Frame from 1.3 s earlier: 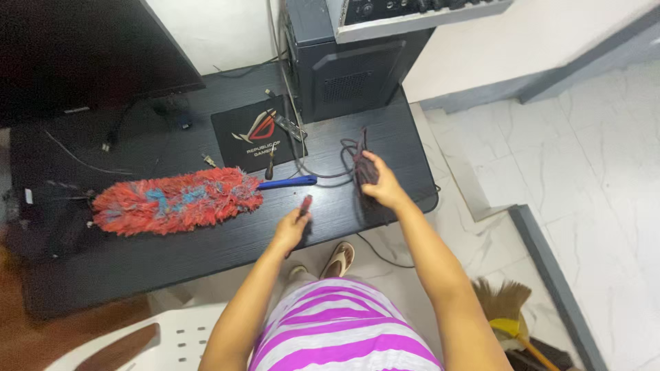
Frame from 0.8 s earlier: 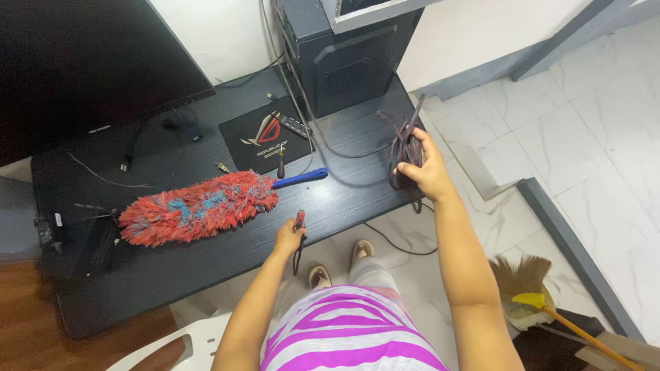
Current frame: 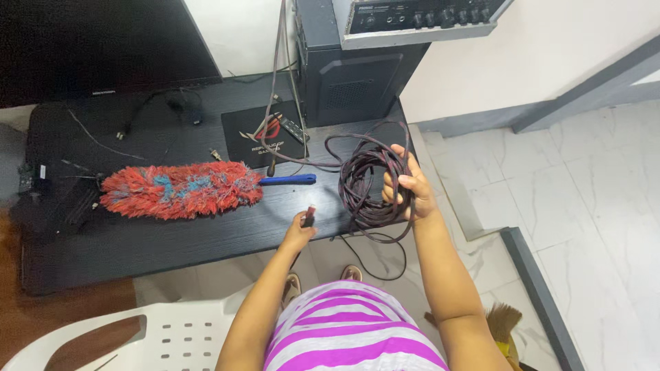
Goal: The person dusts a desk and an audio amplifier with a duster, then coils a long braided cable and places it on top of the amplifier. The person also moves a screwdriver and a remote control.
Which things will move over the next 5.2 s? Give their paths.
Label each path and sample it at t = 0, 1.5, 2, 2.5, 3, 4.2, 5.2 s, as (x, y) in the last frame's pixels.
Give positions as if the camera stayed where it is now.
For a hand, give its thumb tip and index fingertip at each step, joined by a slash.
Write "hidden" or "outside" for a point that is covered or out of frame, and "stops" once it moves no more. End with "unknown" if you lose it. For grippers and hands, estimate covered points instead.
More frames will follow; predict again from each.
dark red braided cable: (373, 185) (332, 215) (319, 222) (315, 228) (316, 218) (318, 236) (309, 251)
left hand: (318, 227)/(307, 209) (333, 248)/(335, 216) (320, 242)/(319, 211) (298, 226)/(300, 215) (314, 240)/(300, 194) (328, 238)/(312, 194) (317, 261)/(310, 221)
right hand: (403, 178)/(395, 147) (343, 214)/(346, 208) (343, 200)/(337, 199) (332, 205)/(329, 199) (344, 225)/(339, 223) (324, 230)/(322, 214) (446, 175)/(429, 175)

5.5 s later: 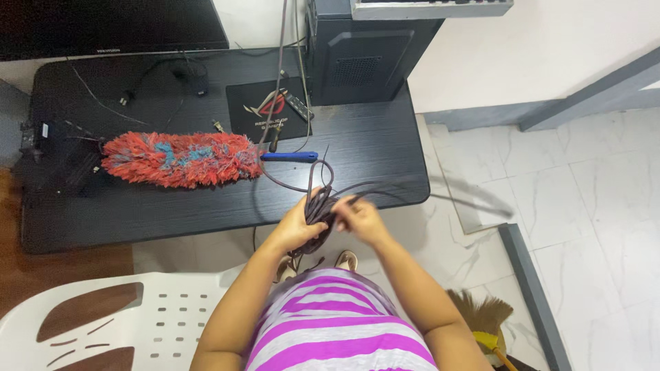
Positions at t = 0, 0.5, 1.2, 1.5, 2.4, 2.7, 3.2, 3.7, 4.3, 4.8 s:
dark red braided cable: (317, 218) (311, 205) (309, 200) (293, 214) (247, 228) (281, 221) (267, 241) (272, 231) (275, 225) (263, 211)
left hand: (324, 228)/(318, 188) (321, 208)/(314, 171) (318, 204)/(317, 168) (302, 219)/(303, 186) (259, 226)/(252, 199) (287, 228)/(272, 192) (280, 244)/(270, 210) (281, 238)/(271, 201) (281, 228)/(276, 193) (259, 211)/(256, 186)
right hand: (346, 204)/(341, 210) (343, 193)/(337, 187) (327, 183)/(321, 184) (398, 159)/(390, 153) (467, 168)/(463, 174) (358, 177)/(354, 176) (422, 124)/(405, 123) (414, 150)/(403, 156) (387, 167)/(376, 172) (451, 169)/(439, 165)

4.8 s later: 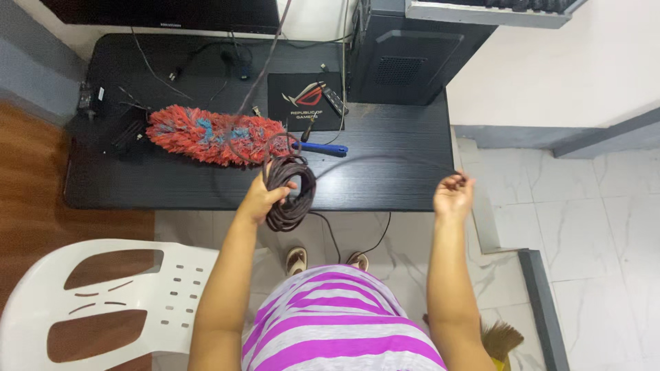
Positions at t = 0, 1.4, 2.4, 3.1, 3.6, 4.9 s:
dark red braided cable: (289, 193) (277, 181) (296, 184) (305, 172) (315, 172) (416, 190)
left hand: (287, 190)/(287, 166) (273, 184)/(273, 155) (289, 197)/(298, 154) (283, 177)/(279, 137) (298, 174)/(288, 150) (293, 130)/(294, 122)
right hand: (478, 178)/(467, 172) (399, 221)/(397, 223) (354, 187)/(355, 172) (355, 166)/(344, 163) (345, 201)/(354, 143) (409, 171)/(402, 175)

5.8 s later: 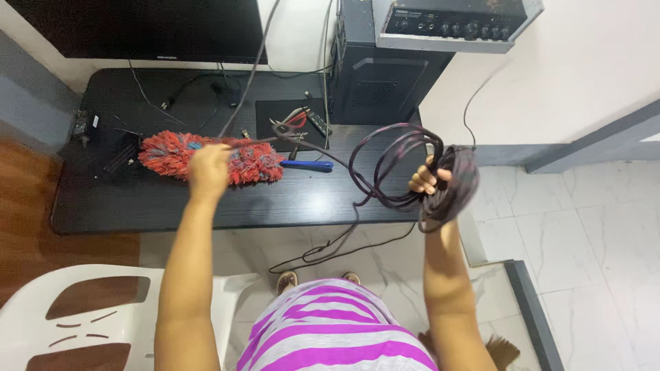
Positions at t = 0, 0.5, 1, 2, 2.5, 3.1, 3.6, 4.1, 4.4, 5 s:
dark red braided cable: (433, 183) (406, 181) (364, 196) (303, 195) (287, 201) (276, 202) (270, 215) (240, 198) (225, 174) (289, 167)
left hand: (230, 152)/(231, 149) (225, 133)/(234, 139) (287, 105)/(285, 102) (297, 218)/(292, 193) (268, 224)/(270, 176) (261, 212)/(255, 192) (248, 218)/(242, 198) (210, 212)/(205, 190) (205, 197)/(196, 182) (268, 188)/(265, 181)
right hand: (440, 172)/(431, 161) (430, 162)/(407, 162) (376, 179)/(367, 161) (320, 191)/(319, 165) (303, 196)/(299, 167) (322, 186)/(322, 167) (315, 187)/(312, 153) (334, 161)/(334, 168) (347, 165)/(338, 175) (320, 180)/(304, 168)

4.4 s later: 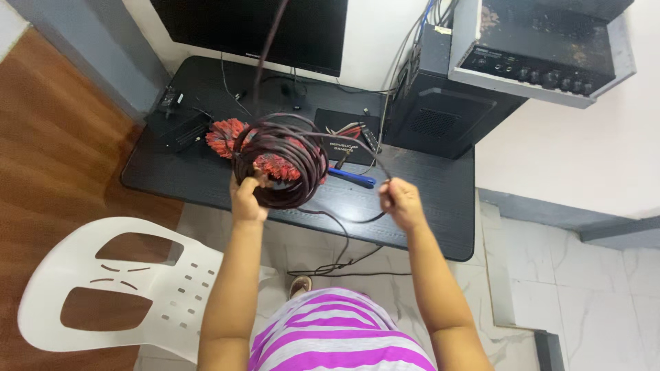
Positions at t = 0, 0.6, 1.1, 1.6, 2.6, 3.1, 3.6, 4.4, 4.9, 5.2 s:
dark red braided cable: (280, 165) (338, 172) (354, 177) (351, 182) (310, 175) (327, 158) (344, 162) (406, 148) (392, 168) (395, 153)
left hand: (258, 181)/(255, 166) (314, 187)/(313, 180) (330, 191)/(335, 187) (330, 189)/(329, 188) (298, 197)/(288, 169) (313, 170)/(298, 150) (335, 177)/(321, 155) (380, 185)/(390, 144) (396, 183)/(400, 152) (391, 168)/(397, 142)
right hand: (394, 183)/(383, 190) (365, 190)/(352, 176) (371, 202)/(363, 184) (363, 213)/(357, 202) (337, 169)/(336, 134) (348, 175)/(362, 115) (365, 161)/(376, 129) (432, 140)/(445, 110) (409, 166)/(392, 144) (417, 150)/(420, 108)

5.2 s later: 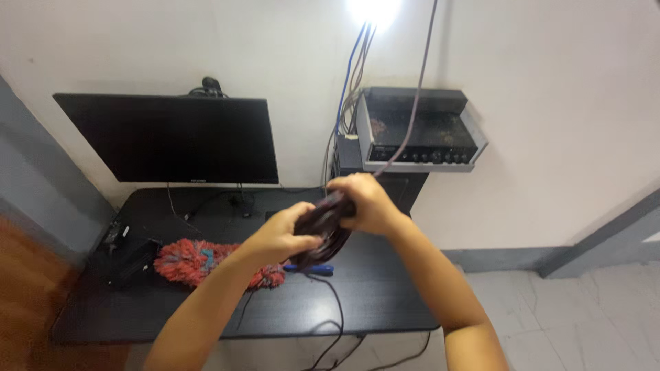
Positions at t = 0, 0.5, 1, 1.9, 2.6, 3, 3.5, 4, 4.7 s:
dark red braided cable: (322, 228) (332, 229) (338, 215) (322, 192) (316, 176) (314, 173) (314, 163) (308, 162) (314, 161)
left hand: (320, 242)/(322, 219) (324, 248)/(337, 221) (342, 231)/(341, 215) (317, 202)/(327, 189) (294, 163)/(306, 162) (306, 167)/(313, 166) (313, 164)/(318, 162) (288, 139)/(301, 139) (308, 164)/(319, 168)
right hand: (341, 221)/(332, 188) (341, 215)/(332, 197) (343, 205)/(336, 184) (333, 174)/(322, 160) (348, 247)/(356, 236) (406, 185)/(396, 182) (304, 183)/(305, 170) (350, 296)/(349, 296) (317, 176)/(318, 171)

